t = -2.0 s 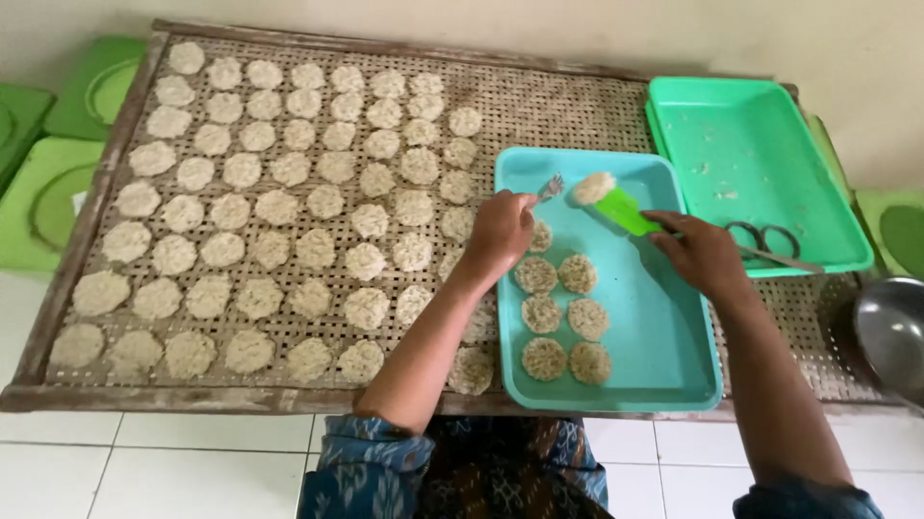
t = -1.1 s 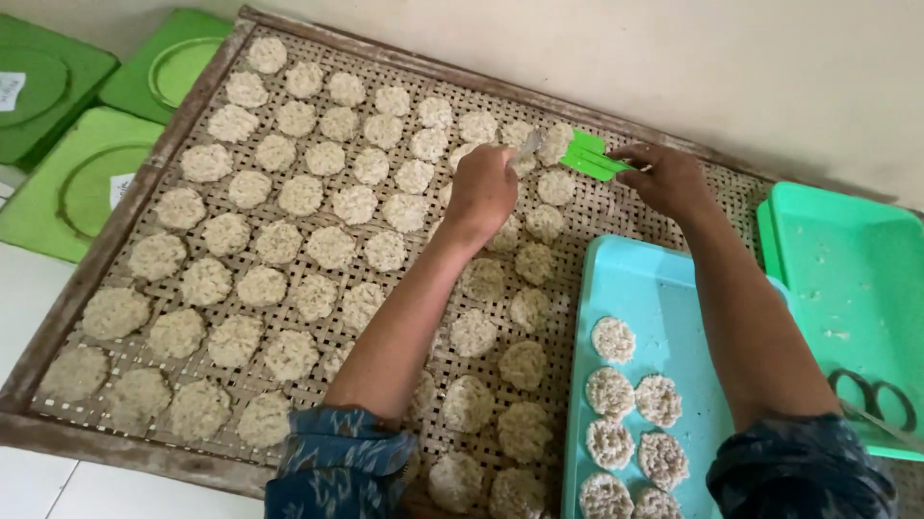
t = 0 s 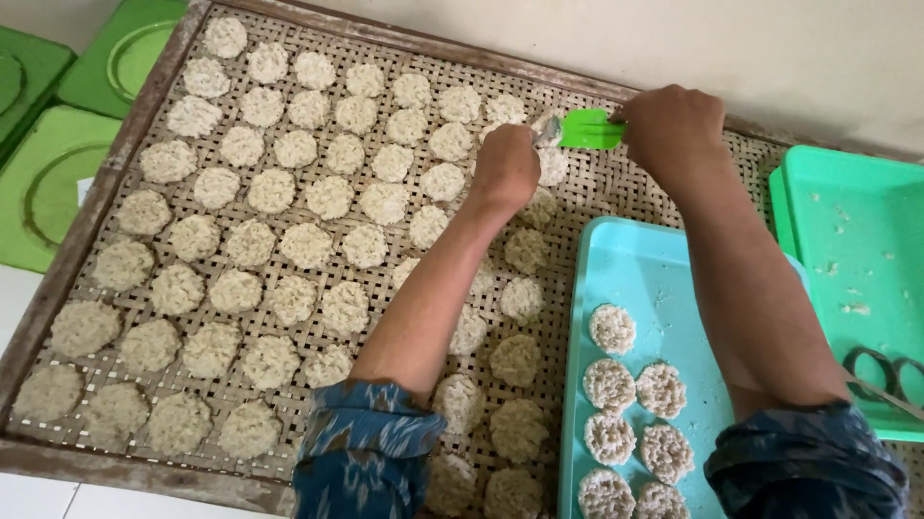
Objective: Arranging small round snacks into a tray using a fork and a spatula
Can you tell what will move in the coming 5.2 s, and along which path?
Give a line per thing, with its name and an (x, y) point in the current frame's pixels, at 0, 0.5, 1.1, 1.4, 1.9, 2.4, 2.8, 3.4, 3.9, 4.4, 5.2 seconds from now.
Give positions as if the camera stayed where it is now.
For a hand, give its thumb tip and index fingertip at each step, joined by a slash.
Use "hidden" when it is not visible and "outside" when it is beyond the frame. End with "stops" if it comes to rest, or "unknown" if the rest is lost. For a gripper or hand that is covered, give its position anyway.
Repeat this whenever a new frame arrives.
metal fork: (547, 136) (544, 115) (524, 130) (515, 145) (515, 135) (516, 139) (510, 129) (513, 143) (524, 137) (537, 142) (520, 138)
green spatula: (602, 130) (622, 120) (622, 112) (603, 129) (610, 117) (595, 129) (587, 120) (588, 129) (577, 123) (599, 131) (613, 109)
left hand: (521, 155)/(535, 164) (525, 139)/(532, 127) (508, 150)/(520, 143) (491, 169)/(508, 151) (500, 151)/(510, 158) (494, 159)/(506, 159) (490, 151)/(503, 142) (492, 165)/(508, 161) (511, 164)/(520, 161) (518, 169)/(536, 167) (502, 161)/(517, 149)
right hand: (635, 133)/(629, 124) (663, 137)/(644, 115) (655, 133)/(642, 108) (637, 135)/(620, 122) (658, 122)/(628, 113) (642, 133)/(612, 119) (625, 125)/(607, 113) (629, 139)/(605, 117) (620, 130)/(595, 119) (643, 139)/(619, 128) (646, 116)/(634, 106)

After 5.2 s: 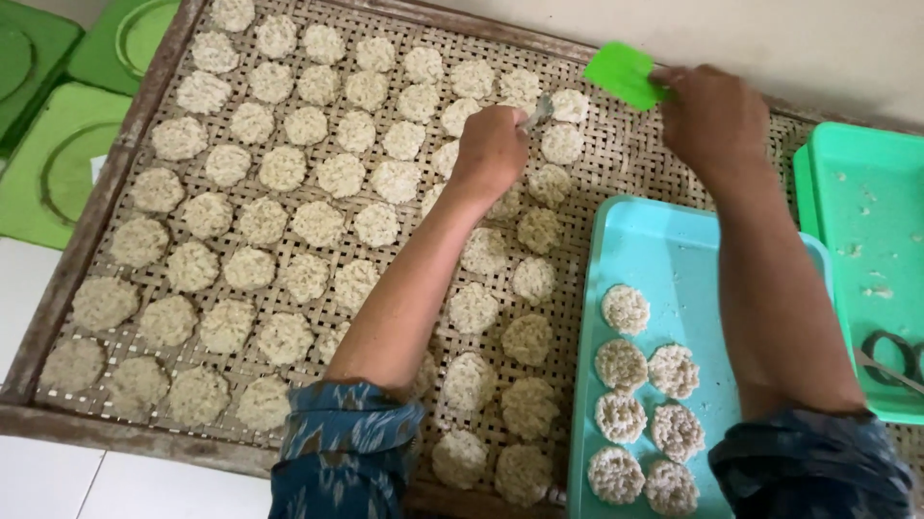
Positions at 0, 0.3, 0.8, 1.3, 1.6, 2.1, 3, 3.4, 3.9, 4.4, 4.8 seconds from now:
metal fork: (537, 112) (568, 128) (621, 298) (640, 342) (644, 342) (651, 357) (580, 359) (605, 423) (576, 383) (612, 402) (615, 392)
green spatula: (637, 81) (724, 154) (797, 391) (899, 401) (891, 353) (858, 446) (867, 457) (872, 486) (775, 476) (783, 458) (749, 362)
light blue plastic tray: (699, 360) (699, 360) (699, 360) (699, 360) (699, 360) (706, 398) (730, 400) (766, 433) stops
left hand: (518, 138)/(534, 124) (542, 160)/(566, 139) (590, 342)/(603, 311) (608, 387)/(618, 355) (611, 391)/(615, 355) (618, 403)/(636, 375) (549, 399)/(562, 370) (573, 449)/(587, 422) (538, 419)/(557, 388) (569, 430)/(591, 403) (587, 427)/(594, 396)
right hand: (673, 88)/(659, 77) (757, 192)/(752, 152) (778, 433)/(814, 395) (856, 423)/(886, 397) (864, 383)/(895, 376) (827, 475)/(829, 439) (854, 495)/(874, 473) outside/(899, 503) outside/(813, 475) (796, 499)/(816, 466) (771, 396)/(777, 363)

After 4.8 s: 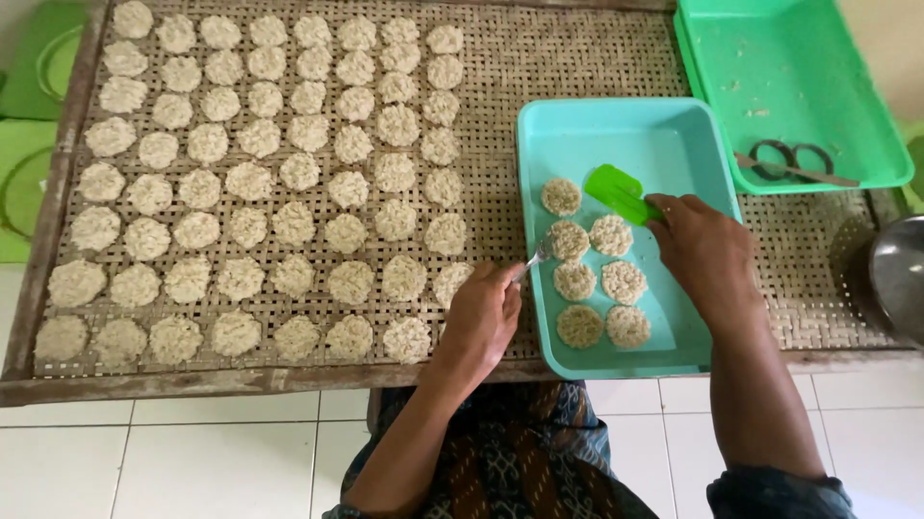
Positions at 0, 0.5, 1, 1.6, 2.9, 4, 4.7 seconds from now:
metal fork: (534, 259) (548, 225) (527, 226) (506, 220) (507, 221) stops
green spatula: (634, 203) (619, 201) (616, 167) (599, 172) (581, 187) (618, 185) (626, 171)
left hand: (517, 294)/(519, 268) (531, 267)/(535, 240) (509, 271)/(514, 240) (491, 261)/(491, 233) (492, 265)/(492, 233) (506, 270)/(507, 238) (501, 271)/(503, 239)
right hand: (654, 225)/(655, 198) (642, 221)/(635, 204) (640, 184)/(636, 170) (634, 186)/(625, 181) (629, 205)/(612, 190) (660, 190)/(640, 180) (657, 181)/(649, 167)

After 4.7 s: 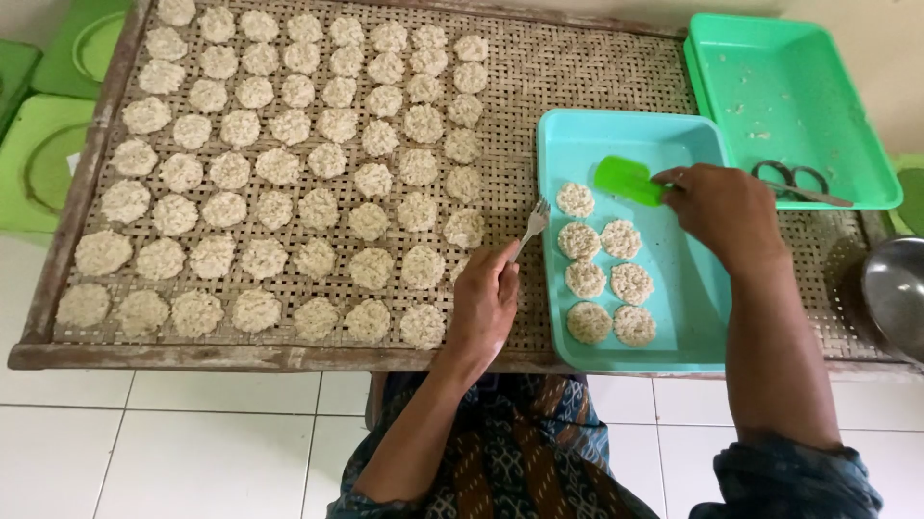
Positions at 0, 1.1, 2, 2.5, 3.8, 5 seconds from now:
metal fork: (530, 231) (521, 228) (533, 229) (536, 225) (549, 191) (556, 188)
green spatula: (640, 185) (610, 182) (627, 191) (613, 193) (635, 179) (633, 187)
left hand: (516, 275)/(520, 243) (507, 268)/(509, 240) (518, 272)/(521, 244) (515, 265)/(518, 237) (529, 223)/(534, 204) (541, 216)/(542, 214)
right hand: (670, 195)/(662, 182) (648, 188)/(660, 192) (675, 183)/(652, 173) (650, 196)/(640, 189) (660, 179)/(670, 183) (667, 185)/(662, 186)

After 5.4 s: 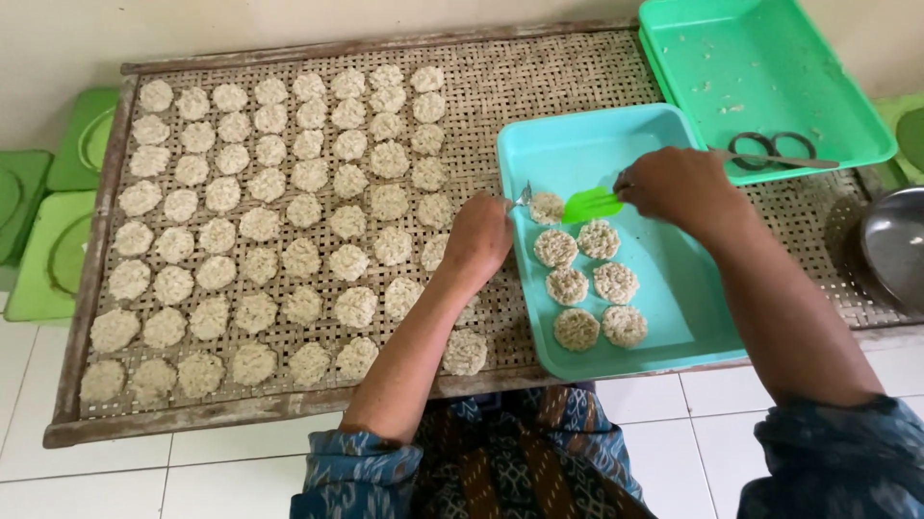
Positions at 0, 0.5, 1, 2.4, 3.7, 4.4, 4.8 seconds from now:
metal fork: (520, 199) (516, 202) (513, 204) (524, 207) (397, 96) (429, 68) (447, 78)
green spatula: (602, 203) (606, 209) (580, 219) (608, 217) (505, 61) (487, 57) (485, 55)
round rice snack: (546, 208) (546, 208) (540, 211) (552, 215) (464, 65) (446, 68) (454, 72)
left hand: (511, 232)/(515, 227) (504, 214)/(510, 239) (513, 223)/(515, 231) (515, 222)/(514, 238) (392, 119)/(400, 106) (421, 91)/(432, 81) (441, 95)/(452, 89)
right hand: (629, 195)/(633, 193) (640, 199)/(644, 203) (628, 219)/(623, 219) (635, 209)/(635, 206) (525, 63)/(521, 52) (512, 43)/(515, 48) (507, 48)/(511, 42)

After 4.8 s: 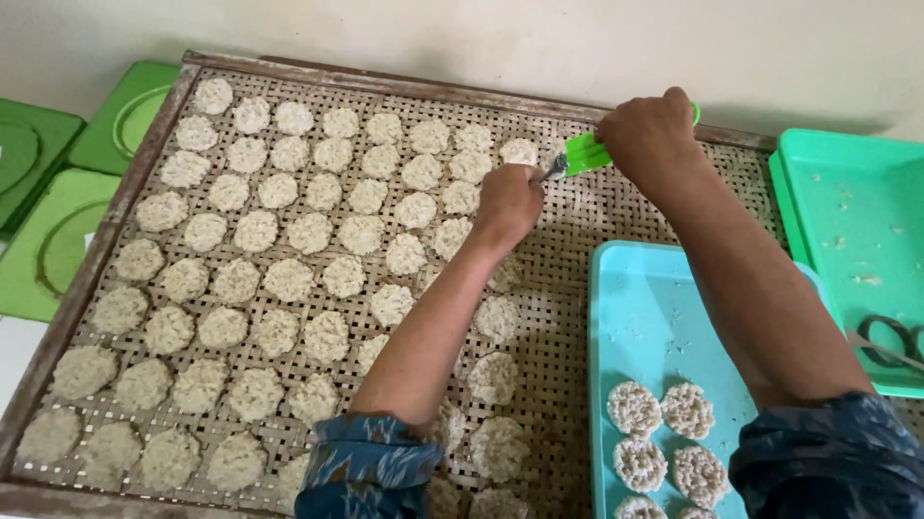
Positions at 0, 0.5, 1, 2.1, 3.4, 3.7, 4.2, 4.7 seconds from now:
metal fork: (550, 170) (549, 170) (537, 149) (535, 164) (515, 158) (530, 167) (539, 166) (532, 170)
green spatula: (598, 150) (606, 158) (611, 134) (603, 158) (591, 146) (596, 148) (616, 159) (610, 154)
left hand: (538, 189)/(551, 182) (533, 188)/(547, 194) (520, 174)/(527, 163) (523, 189)/(527, 180) (501, 181)/(507, 171) (514, 189)/(522, 180) (529, 188)/(536, 179) (516, 190)/(524, 186)
right hand: (627, 150)/(633, 144) (642, 151)/(655, 151) (646, 138)/(632, 123) (634, 168)/(629, 162) (630, 147)/(616, 139) (635, 154)/(614, 145) (655, 167)/(651, 162) (633, 158)/(627, 150)

